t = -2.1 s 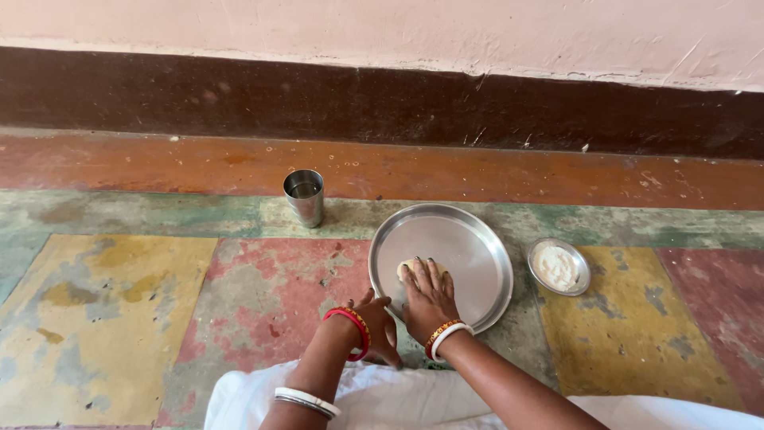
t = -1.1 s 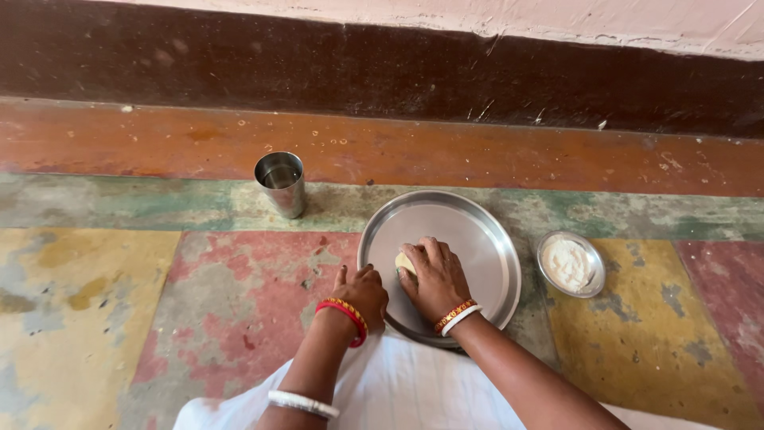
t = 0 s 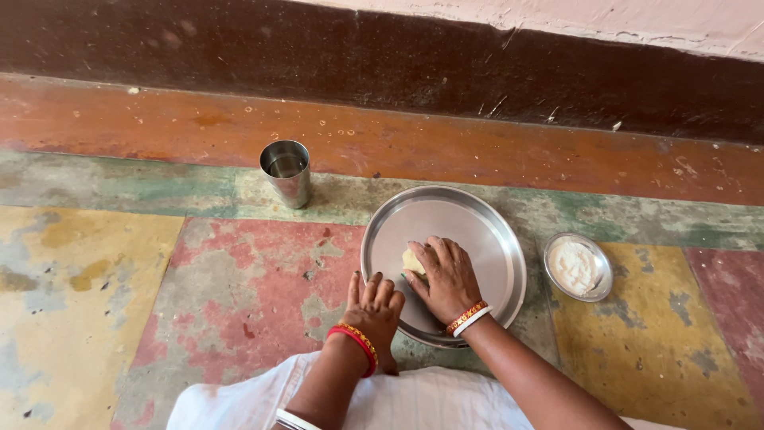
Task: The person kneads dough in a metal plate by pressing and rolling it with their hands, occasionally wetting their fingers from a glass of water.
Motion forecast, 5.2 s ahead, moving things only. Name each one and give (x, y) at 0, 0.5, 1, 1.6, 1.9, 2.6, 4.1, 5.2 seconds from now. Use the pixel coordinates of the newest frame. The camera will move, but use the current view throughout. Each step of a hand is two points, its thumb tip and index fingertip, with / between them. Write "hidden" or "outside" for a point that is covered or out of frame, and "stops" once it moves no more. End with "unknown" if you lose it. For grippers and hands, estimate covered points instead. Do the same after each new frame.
pale dough ball: (420, 260) (423, 260) (428, 267) (421, 277) (424, 264) (446, 267) (422, 217) (410, 240)
left hand: (396, 374)/(391, 293) (438, 384)/(424, 304) (435, 371)/(439, 307) (390, 293)/(376, 242) (390, 280)/(380, 236) (378, 274)/(381, 234) (374, 251)/(374, 216) (374, 252)/(375, 215)
right hand: (408, 274)/(412, 243) (415, 274)/(416, 245) (421, 282)/(421, 252) (403, 289)/(411, 270) (405, 262)/(416, 258) (437, 262)/(441, 247) (405, 213)/(419, 216) (396, 236)/(404, 227)

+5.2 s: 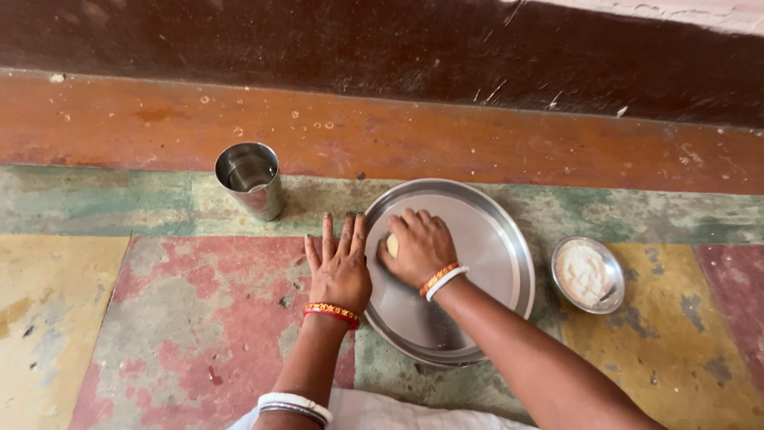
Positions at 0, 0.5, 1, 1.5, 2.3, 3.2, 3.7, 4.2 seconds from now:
pale dough ball: (400, 245) (407, 251) (448, 259) (448, 240) (434, 229) (416, 265) (434, 240) (422, 265)
left hand: (358, 259)/(357, 215) (355, 258)/(355, 214) (364, 261)/(353, 214) (363, 262)/(358, 218) (367, 264)/(360, 220) (369, 266)/(359, 222) (369, 267)/(360, 223) (398, 254)/(381, 221)
right hand: (383, 240)/(393, 229) (391, 259)/(399, 243) (428, 259)/(443, 248) (455, 205)/(448, 220) (413, 224)/(429, 219) (397, 264)/(411, 256) (430, 211)/(437, 221) (427, 252)/(426, 240)

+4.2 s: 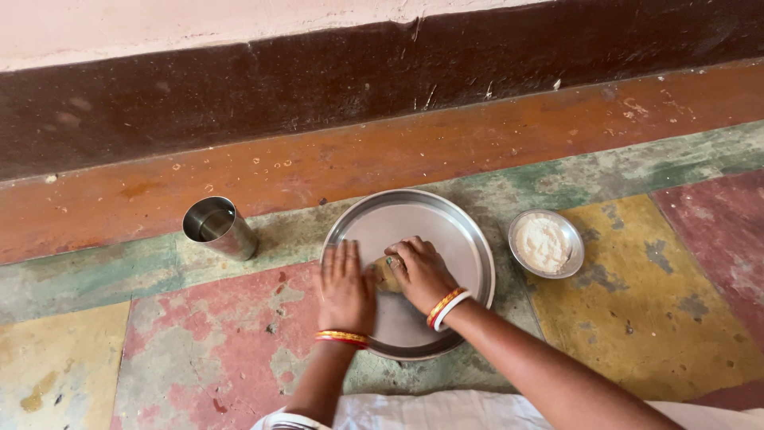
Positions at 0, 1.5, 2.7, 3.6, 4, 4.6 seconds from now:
pale dough ball: (390, 274) hidden hidden hidden (398, 251) (401, 249)
left hand: (370, 268)/(351, 242) (402, 229)/(398, 240) (400, 236)/(397, 257) (393, 235)/(389, 241) (388, 218)/(381, 231) (396, 246)/(393, 250)
right hand: (392, 261)/(390, 250) (407, 223)/(406, 238) (409, 241)/(418, 255) (400, 231)/(406, 234) (397, 212)/(404, 227) (405, 246)/(410, 245)

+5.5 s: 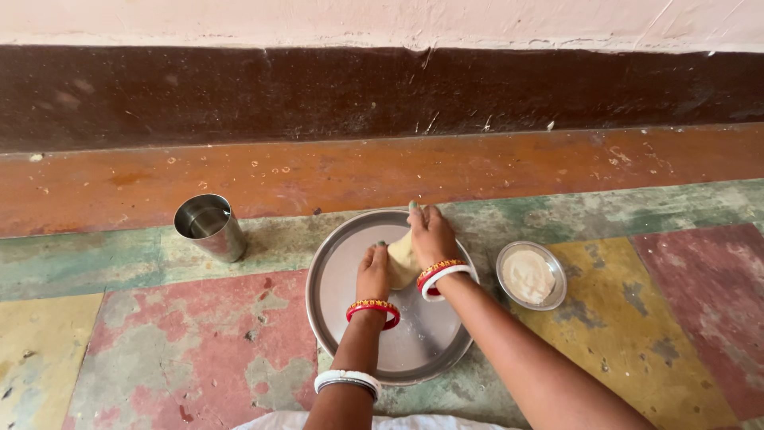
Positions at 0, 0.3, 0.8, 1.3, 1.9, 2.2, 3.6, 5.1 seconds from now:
pale dough ball: (402, 259) (401, 246) (394, 261) (387, 275) hidden hidden hidden (390, 277)
left hand: (378, 242)/(390, 244) (383, 231)/(396, 236) (378, 253)/(374, 262) (375, 228)/(367, 252) (398, 273)/(395, 273) (402, 266)/(395, 273) (399, 253)/(394, 262) (381, 282)/(376, 259)
right hand: (413, 206)/(416, 217) (410, 235)/(404, 233) (392, 262)/(389, 253) (382, 231)/(386, 226) (409, 271)/(402, 270) (410, 262)/(412, 267) (394, 278)/(401, 266) (402, 277)/(392, 257)

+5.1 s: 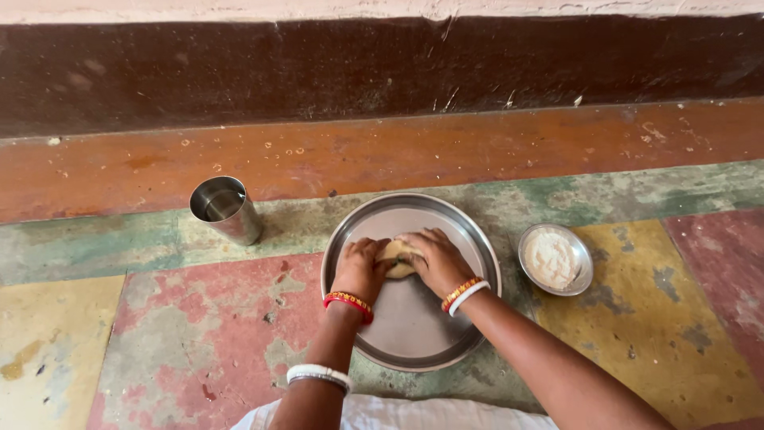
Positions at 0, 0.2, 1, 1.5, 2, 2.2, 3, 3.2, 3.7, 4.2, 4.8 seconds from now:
pale dough ball: (398, 258) (394, 247) (384, 296) (382, 274) (400, 275) (403, 266) (399, 257) (400, 252) hidden hidden (397, 245)
left hand: (389, 263)/(384, 240) (386, 245)/(381, 230) (371, 289)/(360, 258) (375, 266)/(377, 256) (399, 275)/(393, 250) (400, 266)/(394, 242) (395, 239)/(382, 248) (387, 252)/(383, 238) (391, 251)/(392, 239) (391, 251)/(386, 255) (371, 258)/(365, 243)
right hand: (409, 258)/(399, 238) (402, 240)/(402, 231) (393, 295)/(390, 273) (387, 254)/(394, 258) (416, 281)/(408, 257) (411, 275)/(408, 245) (404, 246)/(404, 234) (413, 260)/(400, 232) (400, 275)/(395, 239) (398, 273)/(397, 260) (386, 251)/(407, 223)

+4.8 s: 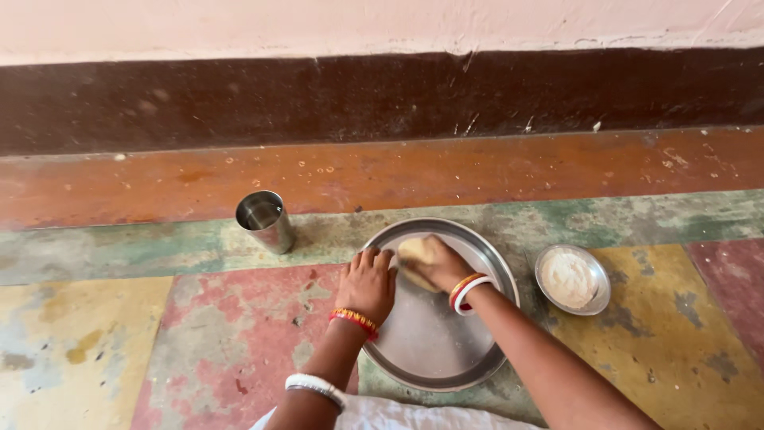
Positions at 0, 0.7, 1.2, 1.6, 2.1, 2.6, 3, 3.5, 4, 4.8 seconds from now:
pale dough ball: (417, 259) (405, 257) (410, 231) (411, 272) (392, 260) (424, 266) (409, 267) (399, 247) (444, 274) (424, 268)
left hand: (391, 270)/(385, 256) (356, 273)/(356, 235) stops
right hand: (405, 264)/(427, 238) (390, 273)/(410, 238) (394, 233)/(406, 215) (410, 289)/(414, 249) (380, 269)/(388, 251) (404, 294)/(407, 255) (398, 270)/(404, 249) (387, 246)/(396, 239) (442, 263)/(447, 255) (419, 245)/(426, 247)

